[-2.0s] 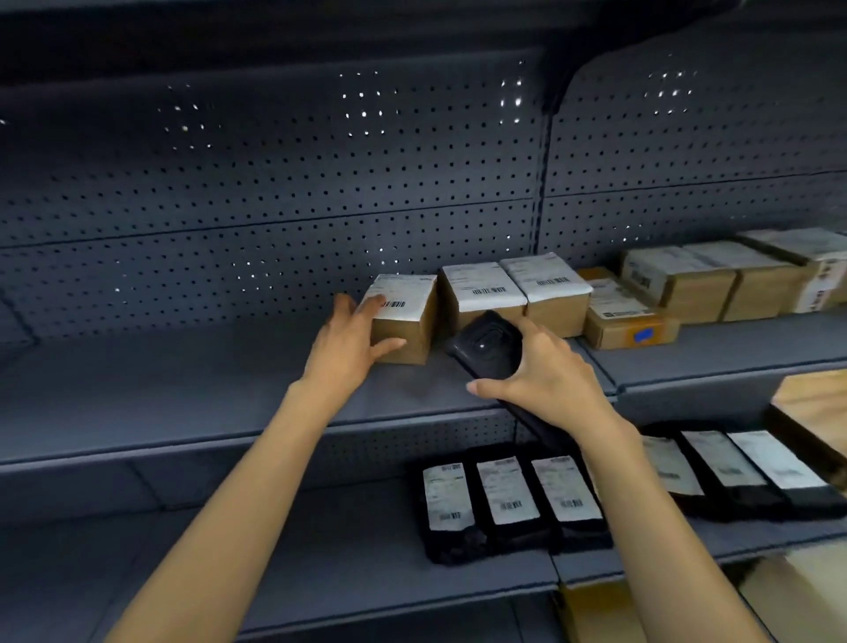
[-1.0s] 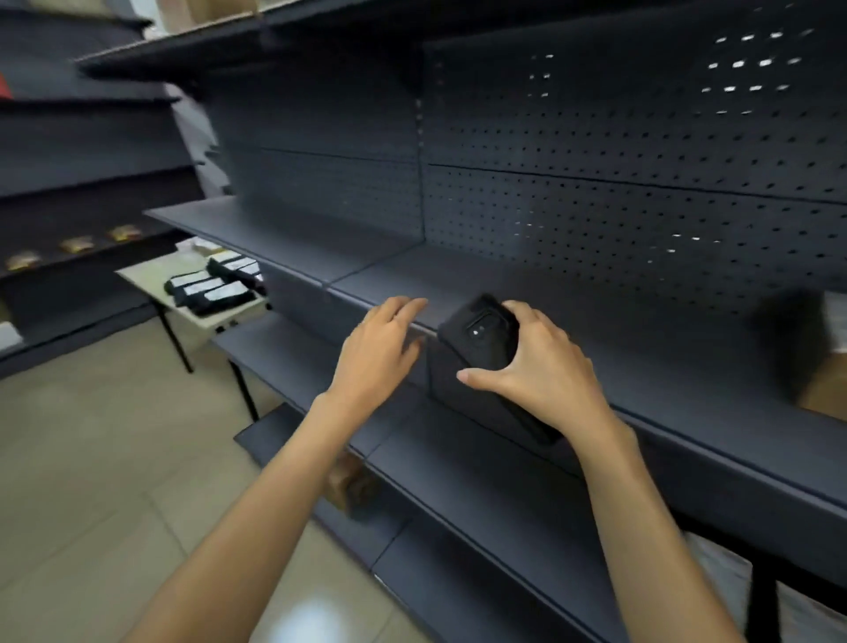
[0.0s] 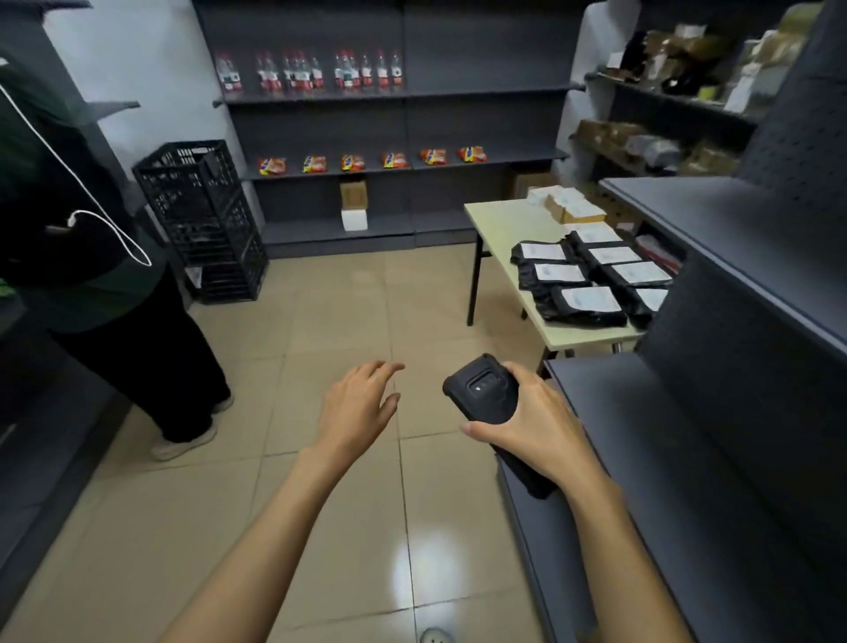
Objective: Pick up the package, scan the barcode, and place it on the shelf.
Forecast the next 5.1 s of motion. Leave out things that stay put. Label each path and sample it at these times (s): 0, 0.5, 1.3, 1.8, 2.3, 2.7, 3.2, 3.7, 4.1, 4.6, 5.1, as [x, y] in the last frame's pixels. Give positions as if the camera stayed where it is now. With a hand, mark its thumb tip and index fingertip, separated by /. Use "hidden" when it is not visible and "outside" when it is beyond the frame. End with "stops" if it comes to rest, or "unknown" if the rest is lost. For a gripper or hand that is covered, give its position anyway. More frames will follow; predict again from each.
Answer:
black handheld barcode scanner: [492, 408] [420, 266] [505, 203] [552, 200] [572, 196] [561, 198] [541, 193] [557, 149] [565, 134] [561, 138] [551, 160]
small brown box with white label: [566, 202] [566, 202] [566, 202] [566, 202] [573, 198] [555, 207] [531, 196] [575, 148] [589, 135] [591, 137] [588, 159]
left hand: [397, 395]/[400, 365] [357, 258]/[359, 244] [475, 198]/[483, 192] [535, 199]/[545, 197] [570, 200]/[576, 197] [548, 210]/[557, 203] [517, 200]/[525, 186] [559, 156]/[576, 134] [573, 142]/[595, 120] [577, 143]/[600, 122] [575, 164]/[602, 146]
right hand: [459, 427]/[491, 373] [399, 270]/[420, 256] [491, 199]/[514, 198] [538, 197]/[563, 200] [561, 192]/[584, 198] [550, 193]/[571, 201] [529, 189]/[552, 194] [546, 148]/[571, 146] [552, 134]/[580, 130] [550, 139]/[575, 135] [543, 157]/[564, 161]

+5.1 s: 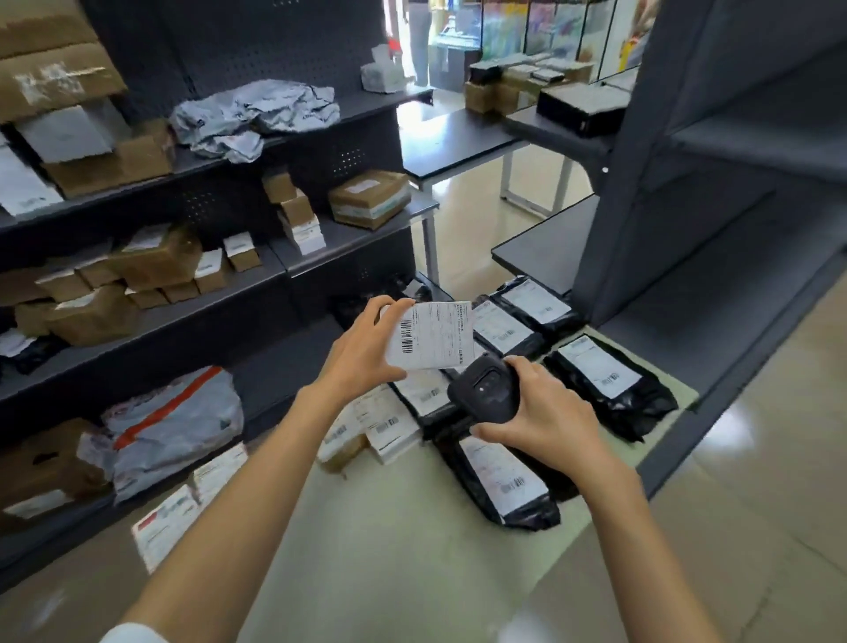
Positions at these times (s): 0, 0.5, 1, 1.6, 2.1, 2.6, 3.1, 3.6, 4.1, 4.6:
black handheld barcode scanner: [495, 399] outside outside outside outside outside outside outside outside outside
small brown box with white label: [430, 335] [835, 378] outside outside outside outside outside outside outside outside
left hand: [408, 374]/[410, 301] [783, 413]/[802, 336] outside outside outside outside outside outside outside outside
right hand: [467, 430]/[497, 365] outside outside outside outside outside outside outside outside outside

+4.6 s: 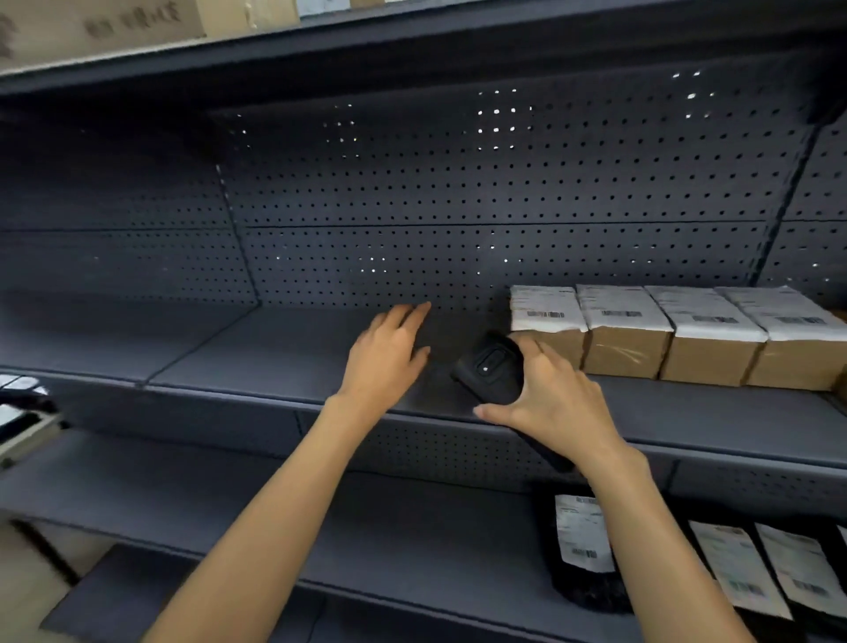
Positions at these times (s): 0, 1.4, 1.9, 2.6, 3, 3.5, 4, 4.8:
black handheld barcode scanner: [502, 381] outside outside outside outside outside outside outside
left hand: [426, 347]/[422, 300] outside outside outside outside outside outside outside
right hand: [470, 409]/[506, 331] outside outside outside outside outside outside outside

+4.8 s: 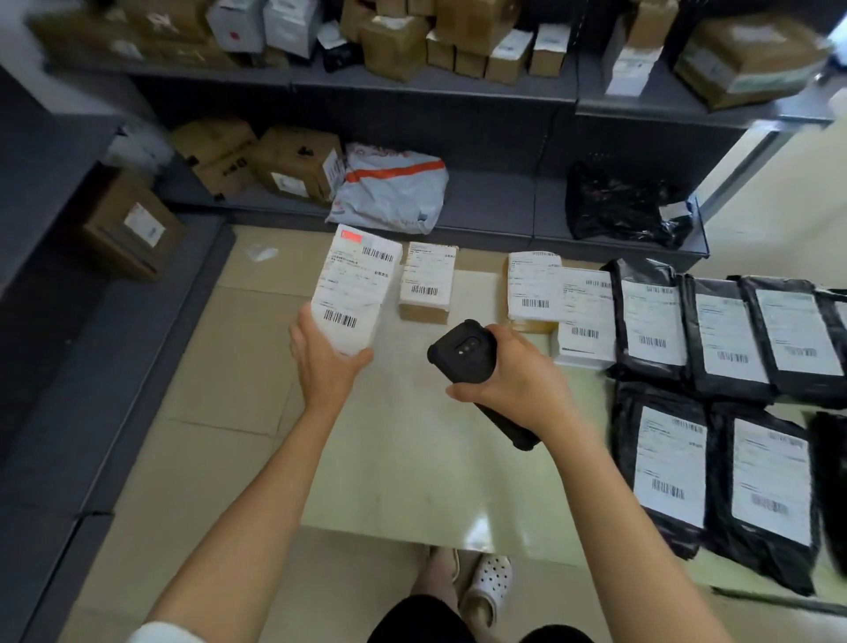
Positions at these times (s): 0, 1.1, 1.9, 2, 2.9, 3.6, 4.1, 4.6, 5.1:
black handheld barcode scanner: [475, 367] [518, 403] [755, 605] outside hidden hidden hidden hidden hidden
white box with red-marked label: [355, 288] [509, 271] [766, 438] outside hidden hidden hidden hidden hidden
left hand: [371, 355]/[314, 308] [470, 316]/[465, 232] [648, 434]/[738, 365] [712, 493]/[833, 433] unknown
right hand: [447, 389]/[479, 341] [473, 414]/[533, 374] [689, 578]/[777, 581] outside unknown

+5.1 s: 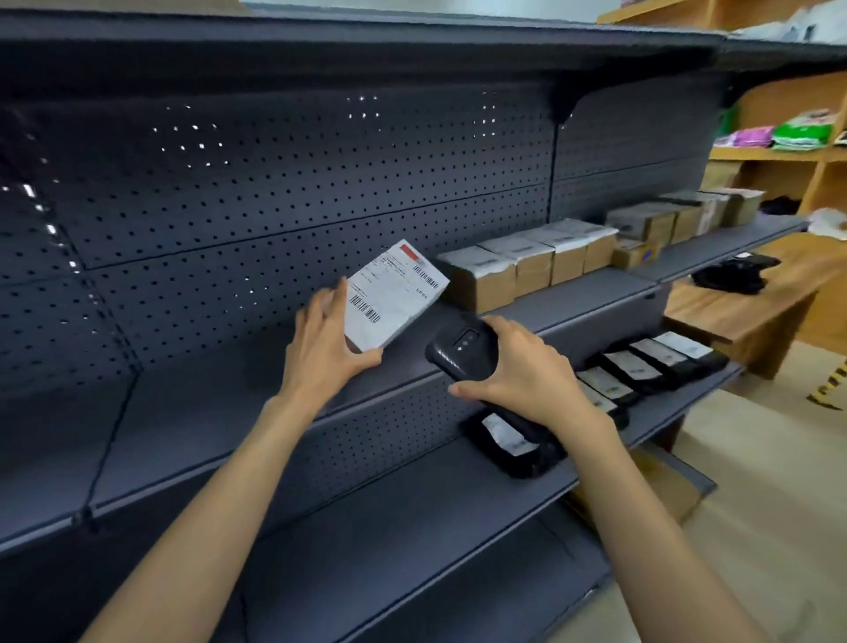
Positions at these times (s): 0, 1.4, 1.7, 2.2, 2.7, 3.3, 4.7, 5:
black handheld barcode scanner: [476, 362] [515, 308] [477, 330] [214, 640] hidden hidden hidden outside
white box with red-marked label: [394, 296] [477, 275] [478, 275] hidden hidden hidden hidden hidden
left hand: [382, 352]/[340, 278] [438, 317]/[424, 292] [384, 366]/[364, 334] outside unknown
right hand: [448, 387]/[481, 315] [513, 331]/[498, 283] [480, 360]/[450, 299] outside/[128, 600] unknown

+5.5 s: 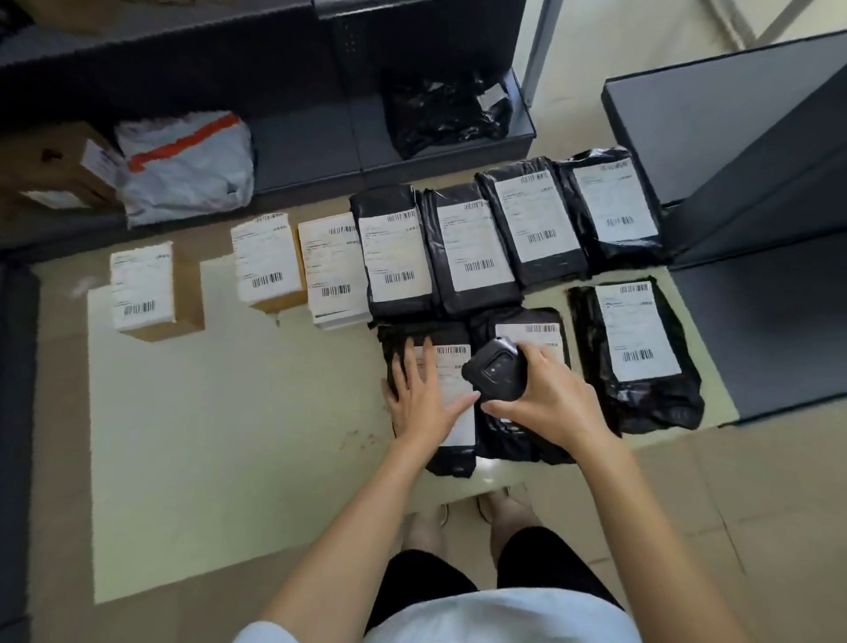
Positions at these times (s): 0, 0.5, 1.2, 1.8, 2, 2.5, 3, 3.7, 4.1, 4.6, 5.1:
black handheld barcode scanner: [503, 377] [521, 424] [524, 456] [456, 399] [438, 401] [435, 431] outside outside outside outside outside
black mailer bag with white label: [437, 395] [417, 416] [384, 417] [319, 308] [294, 295] [315, 295] [702, 448] outside outside outside outside
left hand: [478, 393]/[424, 338] [448, 470]/[379, 390] [400, 491]/[326, 430] [301, 394]/[222, 295] [277, 380]/[192, 271] [287, 361]/[236, 252] [609, 466]/[691, 374] outside outside outside outside
right hand: [482, 401]/[510, 344] [499, 447]/[528, 382] [502, 493]/[519, 409] [422, 445]/[466, 353] [404, 440]/[456, 354] [390, 467]/[448, 400] outside/[823, 635] outside outside outside outside

